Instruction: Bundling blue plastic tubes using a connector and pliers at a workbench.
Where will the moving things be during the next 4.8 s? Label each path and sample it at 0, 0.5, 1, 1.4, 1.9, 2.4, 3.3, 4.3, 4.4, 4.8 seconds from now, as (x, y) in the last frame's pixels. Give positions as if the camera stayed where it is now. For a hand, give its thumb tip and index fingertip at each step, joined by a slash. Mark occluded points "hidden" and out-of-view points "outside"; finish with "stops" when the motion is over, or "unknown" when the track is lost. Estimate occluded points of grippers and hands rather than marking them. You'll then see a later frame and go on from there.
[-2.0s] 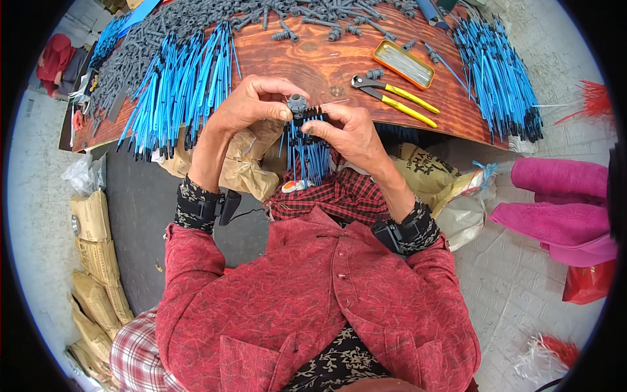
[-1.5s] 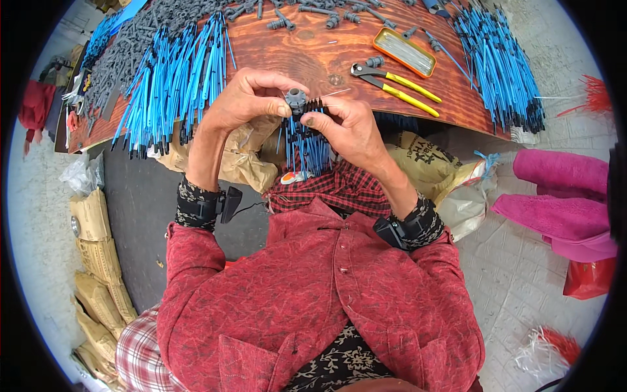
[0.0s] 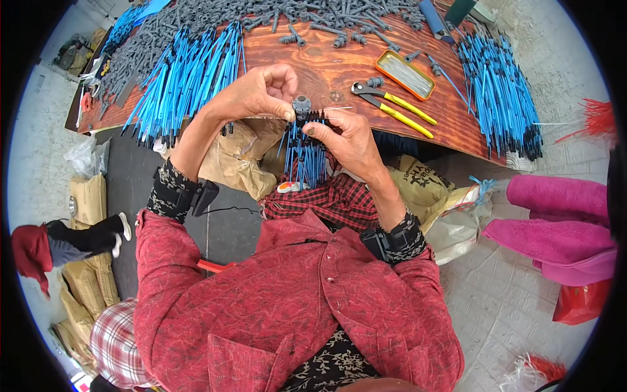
left hand: (295, 120)/(293, 96) (296, 114)/(300, 92) (302, 109)/(313, 86) (301, 100)/(301, 79) (298, 96)/(298, 80) (307, 99)/(311, 86) (310, 111)/(316, 93) (303, 109)/(314, 94) stops
right hand: (309, 129)/(311, 129) (310, 126)/(310, 125) (311, 121)/(314, 120) (307, 116)/(312, 115) (309, 113)/(314, 114) (313, 114)/(319, 117) (312, 121)/(318, 122) stops

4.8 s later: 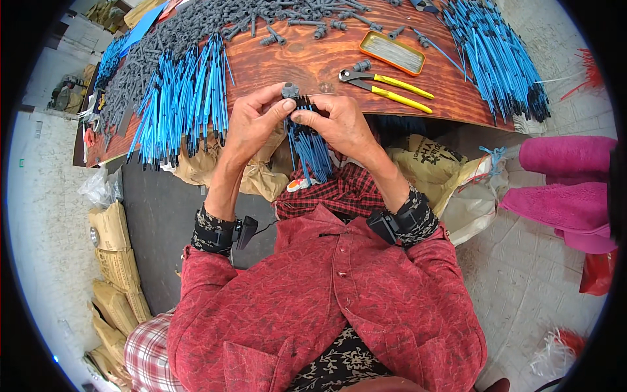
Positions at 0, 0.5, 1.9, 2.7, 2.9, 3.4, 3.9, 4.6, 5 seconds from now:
bundle of blue tubes with gray connector: (306, 133) (303, 131) (292, 133) (293, 128) (290, 128) (297, 128) stops
left hand: (292, 104)/(294, 88) (287, 102)/(289, 86) (270, 94)/(273, 86) (280, 87)/(287, 82) (277, 87)/(284, 83) (279, 88)/(286, 81) (272, 91)/(278, 81) (286, 105)/(290, 83) (289, 107)/(291, 85)
right hand: (298, 116)/(304, 115) (297, 120)/(309, 123) (286, 114)/(299, 113) (295, 110)/(305, 114) (293, 110)/(301, 113) (294, 111)/(304, 110) (290, 109)/(301, 111) (301, 109)/(306, 113) (303, 108)/(304, 114)

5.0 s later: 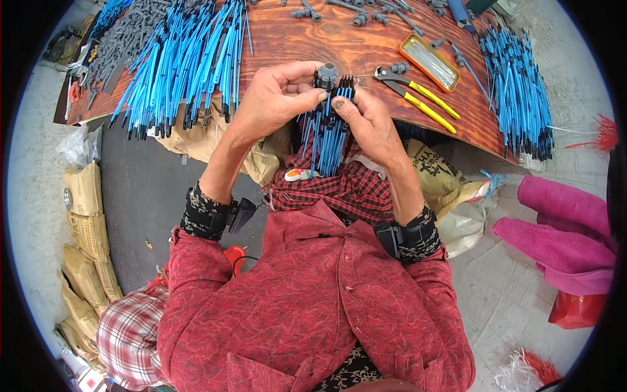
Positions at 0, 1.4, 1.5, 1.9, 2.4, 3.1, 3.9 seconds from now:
bundle of blue tubes with gray connector: (325, 119) (325, 125) (325, 125) (323, 125) (329, 128) stops
left hand: (321, 95)/(326, 70) (323, 106)/(334, 81) (322, 105)/(333, 81) (313, 106)/(326, 81) (320, 112)/(330, 84) (320, 100)/(327, 82) (323, 100)/(330, 86)
right hand: (336, 100)/(332, 105) (335, 111)/(331, 113) (334, 110)/(330, 112) (329, 108)/(333, 114) (332, 115)/(339, 121) (322, 116)/(336, 120) (322, 117)/(335, 117)

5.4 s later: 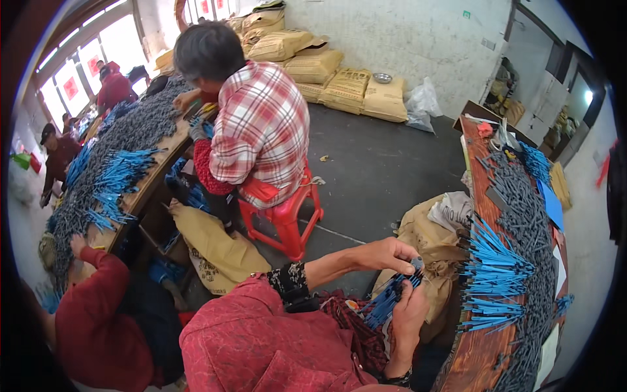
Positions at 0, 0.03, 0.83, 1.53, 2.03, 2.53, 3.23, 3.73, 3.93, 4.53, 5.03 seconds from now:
bundle of blue tubes with gray connector: (394, 292) (393, 291) (386, 302) (390, 302) (386, 317) (393, 345) outside outside (416, 391) (417, 386) (421, 387)
left hand: (412, 272)/(420, 269) (412, 271)/(420, 269) (410, 280)/(428, 258) (417, 280)/(432, 271) (415, 301)/(431, 292) (415, 334)/(434, 326) (441, 388)/(455, 381) (449, 390)/(461, 384) (449, 387)/(461, 382) (450, 380)/(462, 377) (453, 380)/(465, 375)
right hand: (405, 282)/(407, 287) (406, 282)/(408, 286) (401, 291)/(404, 294) (412, 287)/(414, 286) (410, 305)/(412, 305) (403, 340)/(408, 342) (424, 389)/(431, 387) outside/(434, 391) (433, 387)/(433, 389) outside/(434, 390) (433, 388)/outside

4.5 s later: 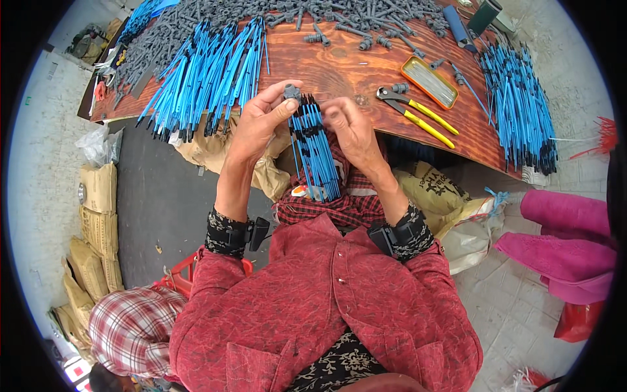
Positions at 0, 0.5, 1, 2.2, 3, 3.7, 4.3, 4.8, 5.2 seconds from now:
bundle of blue tubes with gray connector: (311, 143) (311, 138) (308, 134) (307, 139) (309, 148) (310, 153) (306, 155) (309, 156) (314, 156)
left hand: (297, 104)/(300, 85) (299, 98)/(300, 81) (301, 99)/(300, 81) (302, 110)/(300, 87) (297, 116)/(298, 96) (296, 127)/(300, 102) (300, 136)/(301, 106) (304, 130)/(301, 99) (308, 131)/(298, 109)
right hand: (321, 115)/(323, 115) (312, 121)/(322, 112) (307, 120)/(319, 111) (310, 126)/(317, 118) (316, 131)/(317, 124) (314, 132)/(314, 133) (310, 139)/(312, 136) (311, 139)/(312, 138) (317, 139)/(316, 135)

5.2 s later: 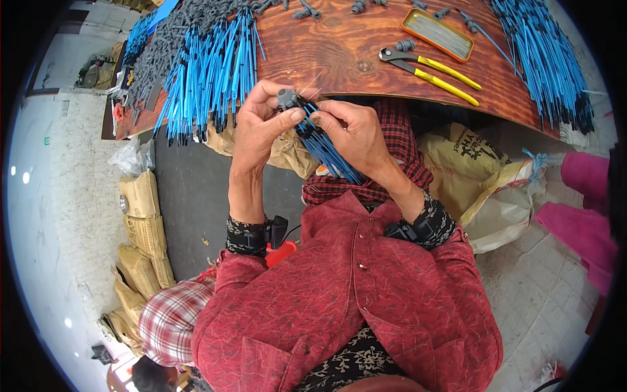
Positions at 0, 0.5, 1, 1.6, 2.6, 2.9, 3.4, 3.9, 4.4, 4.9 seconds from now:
left hand: (301, 113)/(289, 92) (301, 108)/(295, 85) (303, 102)/(297, 81) (301, 107)/(301, 83) (298, 118)/(304, 96) (300, 129)/(307, 102) (303, 113)/(312, 90) (297, 109)/(307, 87) (304, 114)/(306, 91) (303, 111)/(308, 94)
right hand: (316, 118)/(317, 114) (321, 114)/(319, 107) (322, 111)/(324, 107) (320, 115)/(326, 118) (321, 118)/(324, 125) (320, 129)/(328, 135) (317, 121)/(327, 119) (313, 118)/(326, 123) stops

